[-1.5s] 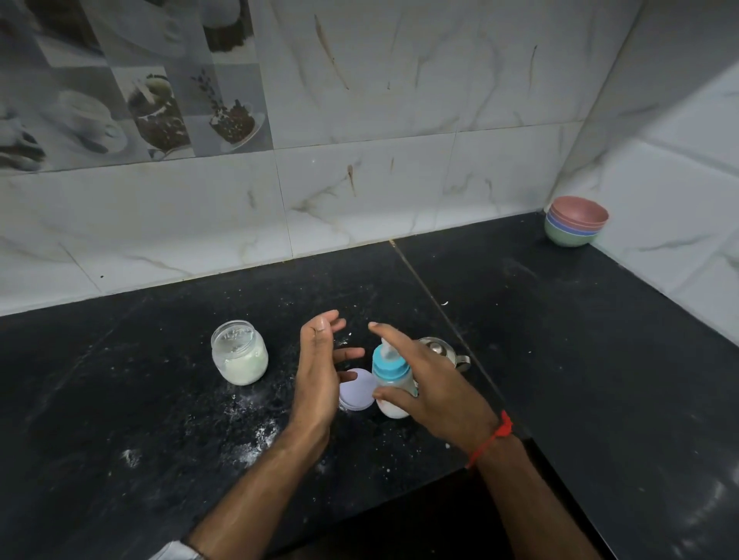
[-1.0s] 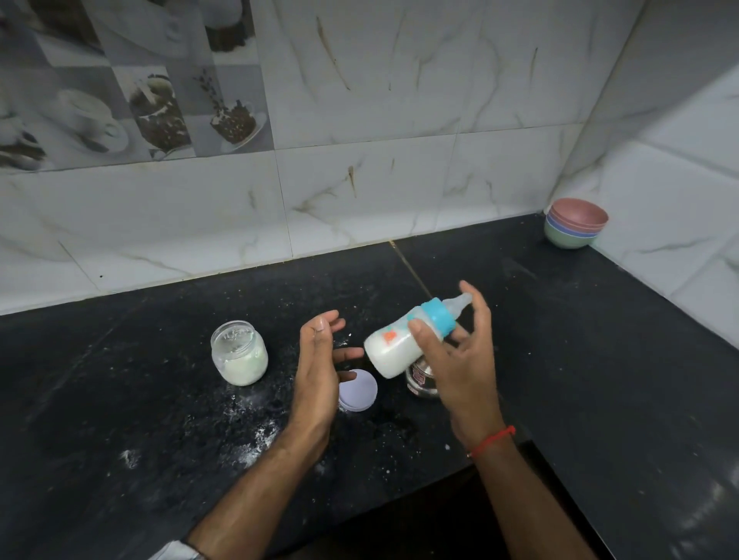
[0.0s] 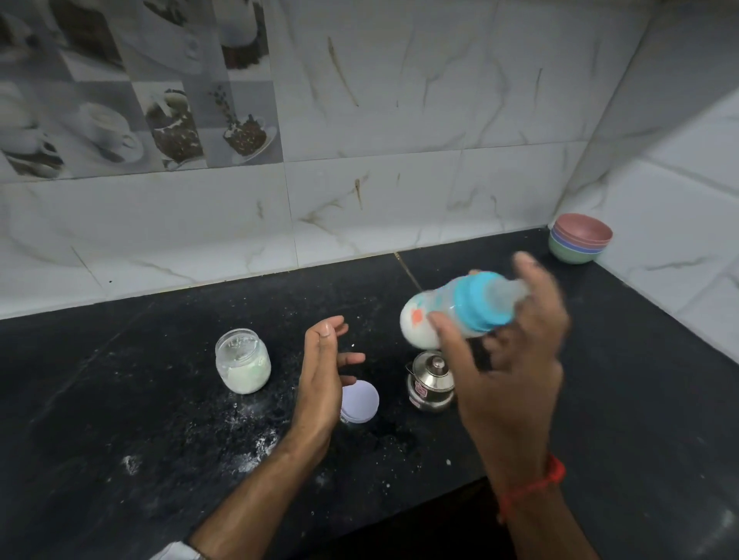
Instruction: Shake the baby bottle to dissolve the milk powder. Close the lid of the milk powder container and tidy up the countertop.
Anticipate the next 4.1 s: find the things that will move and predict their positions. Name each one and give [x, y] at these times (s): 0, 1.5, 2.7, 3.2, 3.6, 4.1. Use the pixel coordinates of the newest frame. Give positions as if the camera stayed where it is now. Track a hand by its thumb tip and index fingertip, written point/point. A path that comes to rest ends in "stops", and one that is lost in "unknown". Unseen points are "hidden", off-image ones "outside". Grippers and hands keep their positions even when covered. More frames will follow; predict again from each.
baby bottle with blue collar: [457, 309] [355, 351] [257, 437] stops
clear milk powder jar: [242, 361] [242, 361] [242, 361] [229, 351] [260, 325] [323, 349]
lavender jar lid: [358, 402] [358, 402] [357, 379] [316, 348] [290, 308] [350, 337]
left hand: [323, 326]/[342, 316] [367, 368]/[355, 334] [207, 433]/[190, 384] [253, 372]/[218, 337] [277, 361]/[253, 293] [339, 386]/[322, 309]
right hand: [433, 326]/[510, 268] [361, 344]/[382, 282] [345, 394]/[356, 354] [317, 355]/[331, 348] [297, 330]/[308, 302] [353, 361]/[332, 304]

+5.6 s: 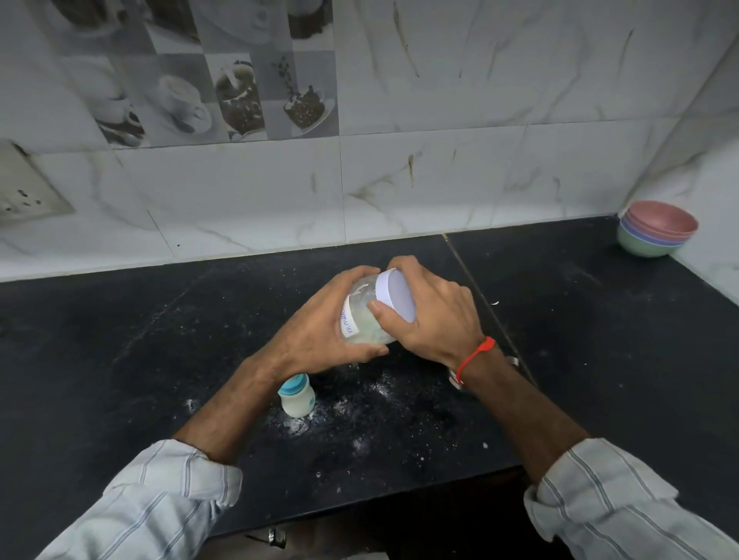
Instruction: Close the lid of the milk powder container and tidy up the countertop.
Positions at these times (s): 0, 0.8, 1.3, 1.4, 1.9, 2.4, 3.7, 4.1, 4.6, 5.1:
baby bottle with blue collar: [297, 395] [297, 395] [297, 395] [297, 395] [297, 395] [298, 391] [391, 322] [391, 327] stops
clear milk powder jar: [366, 312] [362, 323] [360, 311] [360, 305] [280, 292] [280, 347] [318, 346] [318, 345] [320, 344] [324, 343]
lavender jar lid: [396, 296] [388, 307] [379, 283] [378, 274] [271, 264] [275, 328] [315, 328] [315, 328] [317, 326] [320, 324]
small steel kettle: [478, 359] [478, 359] [478, 359] [478, 359] [478, 359] [478, 359] [478, 359] [478, 359] [478, 359] [459, 352]
left hand: [386, 351]/[377, 270] [385, 351]/[369, 274] [387, 332]/[357, 263] [392, 326]/[351, 257] [303, 300]/[251, 266] [303, 359]/[263, 327] [338, 358]/[292, 322] [339, 358]/[292, 322] [342, 359]/[296, 321] [346, 366]/[297, 315]
right hand: [371, 302]/[390, 265] [365, 303]/[377, 270] [353, 281]/[379, 263] [359, 271]/[374, 252] [379, 314]/[380, 296] [298, 403]/[306, 363] [388, 333]/[408, 325] [379, 348]/[397, 315] [404, 344]/[435, 308] [442, 362]/[468, 330]

